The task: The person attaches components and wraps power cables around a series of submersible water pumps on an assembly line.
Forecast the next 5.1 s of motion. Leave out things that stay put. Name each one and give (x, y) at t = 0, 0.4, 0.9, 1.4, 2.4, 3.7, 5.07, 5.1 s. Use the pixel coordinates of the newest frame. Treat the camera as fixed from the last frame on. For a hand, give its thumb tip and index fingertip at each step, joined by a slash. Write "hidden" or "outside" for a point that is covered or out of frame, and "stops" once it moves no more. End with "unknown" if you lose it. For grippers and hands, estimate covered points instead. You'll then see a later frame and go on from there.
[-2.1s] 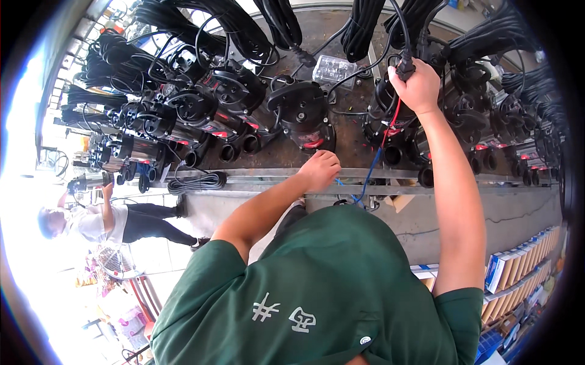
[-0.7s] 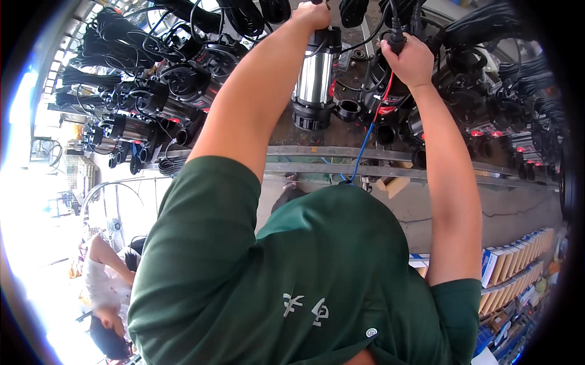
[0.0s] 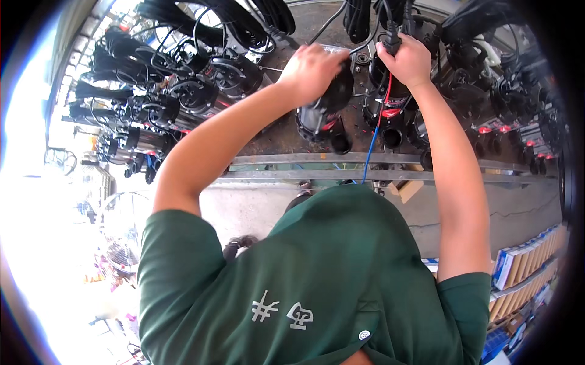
black and steel submersible pump: (324, 100) (309, 93) (295, 85) (301, 101) (314, 86) stops
test socket with red and blue wires: (388, 89) (382, 91) (379, 92) (380, 90) (396, 90) (410, 115) (446, 101) (448, 98)
black power cord with plug: (391, 38) (378, 35) (373, 37) (375, 37) (395, 39) (420, 63) (382, 37) (376, 36)
left hand: (333, 70)/(341, 56) (274, 51)/(289, 50) (252, 42)/(271, 37) (255, 77)/(269, 65) (347, 152)/(347, 145) (355, 122)/(354, 114) (390, 51)/(367, 37) (381, 47)/(355, 36)
right hand: (379, 44)/(390, 41) (372, 44)/(381, 38) (370, 46)/(380, 41) (371, 44)/(380, 38) (390, 45)/(399, 47) (416, 74)/(416, 70) (424, 55)/(423, 58) (432, 52)/(431, 58)

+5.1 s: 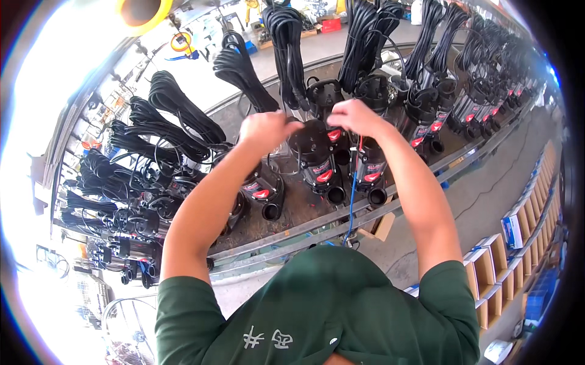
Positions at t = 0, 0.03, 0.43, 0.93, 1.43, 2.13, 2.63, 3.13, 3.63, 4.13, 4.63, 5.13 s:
black and steel submersible pump: (315, 155) (315, 155) (315, 155) (315, 155) (315, 155) (322, 162) (309, 177) (295, 157) (289, 159) (309, 192) (331, 201) (298, 164)
test socket with red and blue wires: (359, 146) (360, 143) (354, 138) (349, 136) (355, 137) (352, 158) (357, 155) (369, 147) (365, 150) (368, 151) (366, 153) (369, 156)
black power cord with plug: (291, 121) (288, 122) hidden hidden hidden (271, 139) stops
black power cord with plug: hidden hidden (300, 99) (323, 94) (321, 94) (334, 116) (344, 106) (350, 100) (337, 96) hidden hidden hidden
left hand: (300, 130)/(281, 126) (293, 130)/(272, 128) (305, 93)/(300, 95) (313, 88)/(315, 82) (318, 93)/(317, 90) (330, 125)/(321, 123) (295, 152)/(291, 154) (271, 115)/(276, 113) (262, 118)/(267, 117) (291, 204)/(292, 187) (342, 194)/(346, 182) (310, 109)/(313, 105)
right hand: (326, 120)/(329, 121) (332, 113)/(334, 118) (333, 106)/(333, 113) (333, 103)/(331, 111) (333, 96)/(334, 107) (350, 123)/(354, 122) (356, 117)/(362, 119) (363, 118)/(368, 116) (359, 122)/(366, 121) (361, 123)/(368, 121) (361, 122)/(368, 123) (366, 121)/(372, 120)

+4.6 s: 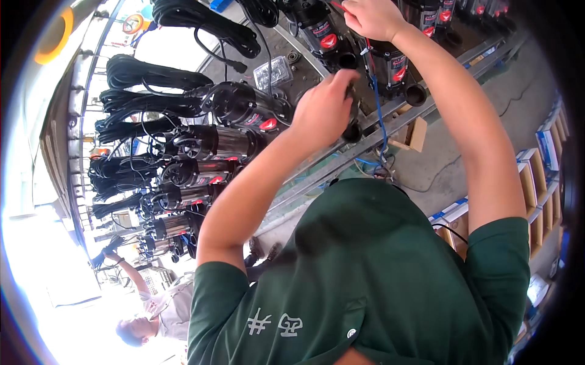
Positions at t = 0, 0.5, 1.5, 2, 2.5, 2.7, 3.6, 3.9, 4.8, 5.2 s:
black and steel submersible pump: (343, 109) (303, 83) (297, 100) (299, 114) (305, 89) (290, 84) stops
test socket with red and blue wires: (368, 47) (373, 50) (378, 43) (383, 35) (391, 45) (395, 42) (421, 55) (401, 51) (390, 50) (384, 49)
left hand: (350, 98)/(351, 83) (292, 21)/(295, 16) (275, 75)/(272, 63) (287, 82)/(278, 74) (344, 144)/(341, 137) (346, 143)/(343, 135) (244, 214)/(237, 211) (237, 217)/(228, 217) stops
right hand: (349, 14)/(359, 14) (355, 11)/(363, 9) (357, 11)/(362, 7) (361, 8)/(368, 7) (368, 8)/(369, 1) (374, 4)/outside outside outside (385, 5)/outside (370, 10)/(373, 4)

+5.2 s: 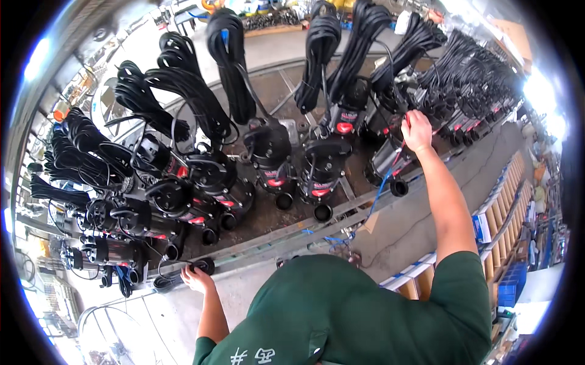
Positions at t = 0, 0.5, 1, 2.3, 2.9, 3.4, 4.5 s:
black and steel submersible pump: (323, 169) (318, 169) (353, 167) (344, 146) (362, 140) (372, 126) (372, 126)
test socket with red and blue wires: (400, 151) (399, 147) (400, 149) (401, 135) (413, 186) (477, 164) (445, 130)
black power cord with plug: (400, 102) (405, 102) (409, 99) (400, 92) (410, 93) (419, 94) (419, 94)
left hand: (195, 268)/(188, 265) (326, 223)/(326, 211) (342, 174)/(347, 163) (341, 120)/(333, 118) (327, 120)/(322, 119) (367, 126)/(365, 119) (411, 83)/(405, 73)
right hand: (404, 120)/(408, 116) (399, 120)/(400, 112) (399, 125)/(397, 106) (399, 100)/(394, 104) (411, 167)/(393, 150) (490, 148)/(489, 144) (446, 105)/(441, 96)

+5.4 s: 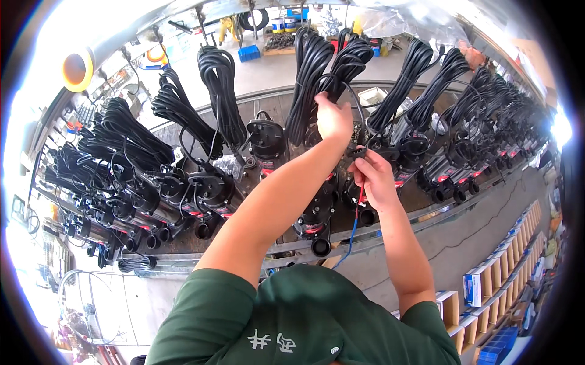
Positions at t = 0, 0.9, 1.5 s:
black power cord with plug: (324, 95) (344, 138) (331, 134)
left hand: (345, 105)/(326, 98) (340, 128)/(341, 126) (337, 138)/(336, 133)
right hand: (357, 159)/(353, 149) (352, 149)/(348, 146) (346, 150)/(343, 158)

